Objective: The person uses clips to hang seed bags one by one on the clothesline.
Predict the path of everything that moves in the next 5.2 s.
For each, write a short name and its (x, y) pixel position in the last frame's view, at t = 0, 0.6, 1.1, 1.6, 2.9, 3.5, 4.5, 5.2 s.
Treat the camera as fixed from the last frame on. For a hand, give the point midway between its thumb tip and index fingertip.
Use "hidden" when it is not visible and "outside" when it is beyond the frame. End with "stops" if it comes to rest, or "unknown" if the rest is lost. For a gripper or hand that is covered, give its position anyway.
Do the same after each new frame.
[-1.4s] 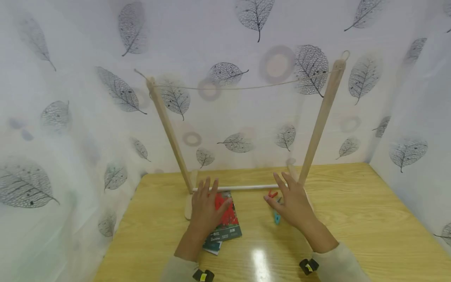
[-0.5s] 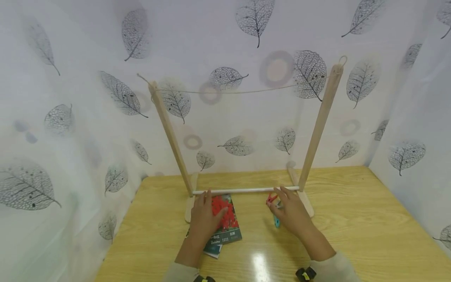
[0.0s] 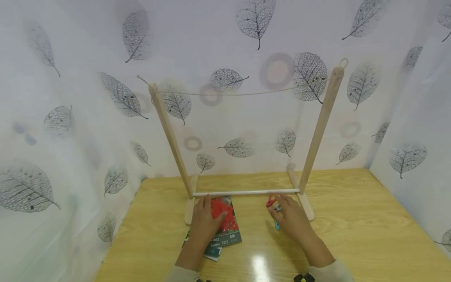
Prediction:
red flower seed packet: (223, 222) (223, 222) (222, 221) (223, 220) (222, 222) (220, 221) (219, 219) (218, 214)
light blue clothes clip: (277, 225) (277, 225) (277, 225) (278, 223) (279, 219) (280, 217) (281, 212) (279, 210)
right hand: (272, 202) (274, 207) (274, 214) (274, 218) (275, 219) (277, 217) (276, 215) (275, 211)

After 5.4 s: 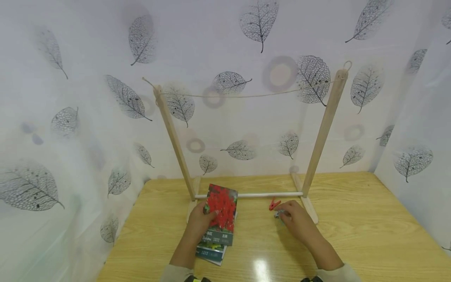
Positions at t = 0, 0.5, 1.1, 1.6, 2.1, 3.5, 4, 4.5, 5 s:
red flower seed packet: (220, 215) (218, 212) (218, 211) (217, 209) (215, 208) (213, 203) (212, 200) (213, 198) (213, 197)
light blue clothes clip: (281, 212) (277, 214) (277, 213) (276, 214) (276, 215) (274, 209) (274, 205) (275, 200) (274, 194)
left hand: (216, 207) (215, 206) (213, 206) (212, 205) (210, 203) (208, 200) (206, 197) (207, 193) (207, 192)
right hand: (277, 213) (274, 213) (274, 211) (273, 212) (271, 211) (271, 202) (271, 199) (272, 194) (271, 188)

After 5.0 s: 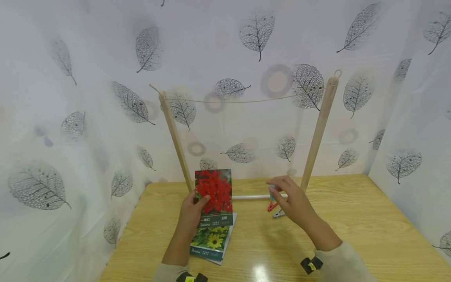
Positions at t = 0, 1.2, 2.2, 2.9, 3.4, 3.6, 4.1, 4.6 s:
red flower seed packet: (214, 197) (214, 193) (212, 186) (210, 180) (208, 178) (208, 177) (205, 174) (203, 171)
light blue clothes clip: (272, 193) (269, 181) (268, 170) (261, 157) (257, 147) (255, 144) (252, 136) (250, 126)
left hand: (208, 193) (208, 189) (206, 184) (202, 180) (200, 178) (199, 177) (197, 175) (194, 172)
right hand: (270, 188) (267, 177) (267, 166) (260, 153) (256, 144) (255, 139) (252, 130) (250, 120)

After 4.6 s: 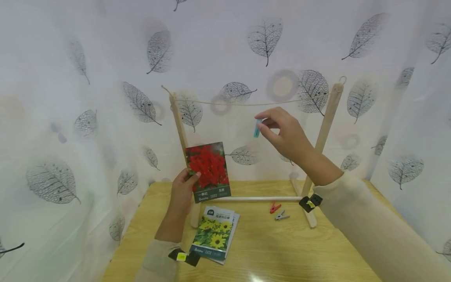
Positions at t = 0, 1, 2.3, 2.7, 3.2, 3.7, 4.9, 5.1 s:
red flower seed packet: (209, 172) (207, 163) (205, 152) (203, 149) (202, 146) (201, 142) stops
light blue clothes clip: (257, 128) (249, 112) (230, 98) (222, 94) (213, 93) (206, 91) (194, 97) (194, 99)
left hand: (200, 172) (198, 161) (195, 149) (194, 147) (191, 145) (190, 142) stops
right hand: (258, 122) (249, 105) (229, 89) (222, 85) (211, 85) (203, 82) (191, 87) (191, 89)

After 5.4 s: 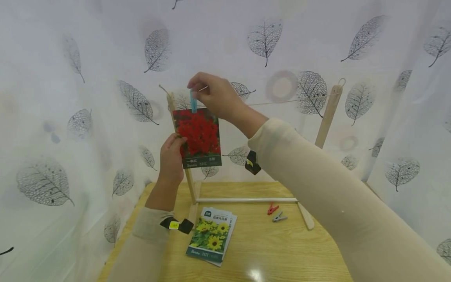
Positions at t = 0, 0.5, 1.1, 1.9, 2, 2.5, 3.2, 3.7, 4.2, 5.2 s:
left hand: (186, 137) (187, 136) (186, 137) (181, 135) (179, 136) (179, 138) (191, 145) (194, 153) (197, 158) (200, 165)
right hand: (190, 91) (191, 91) (191, 93) (199, 96) (201, 97) (210, 97) (224, 105) (233, 118) (243, 128) (258, 144)

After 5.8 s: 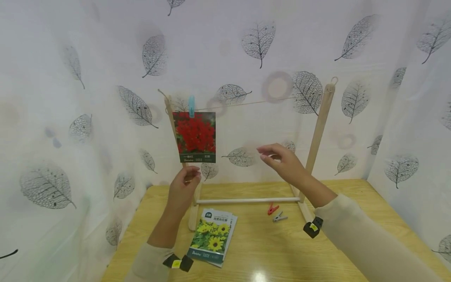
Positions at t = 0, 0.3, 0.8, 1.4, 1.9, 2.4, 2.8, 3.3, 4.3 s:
left hand: (199, 173) (200, 176) (200, 177) (201, 180) (202, 185) (203, 191) (204, 195) (204, 203) (208, 214)
right hand: (260, 153) (261, 158) (263, 160) (268, 165) (270, 170) (273, 177) (276, 181) (277, 190) (278, 203)

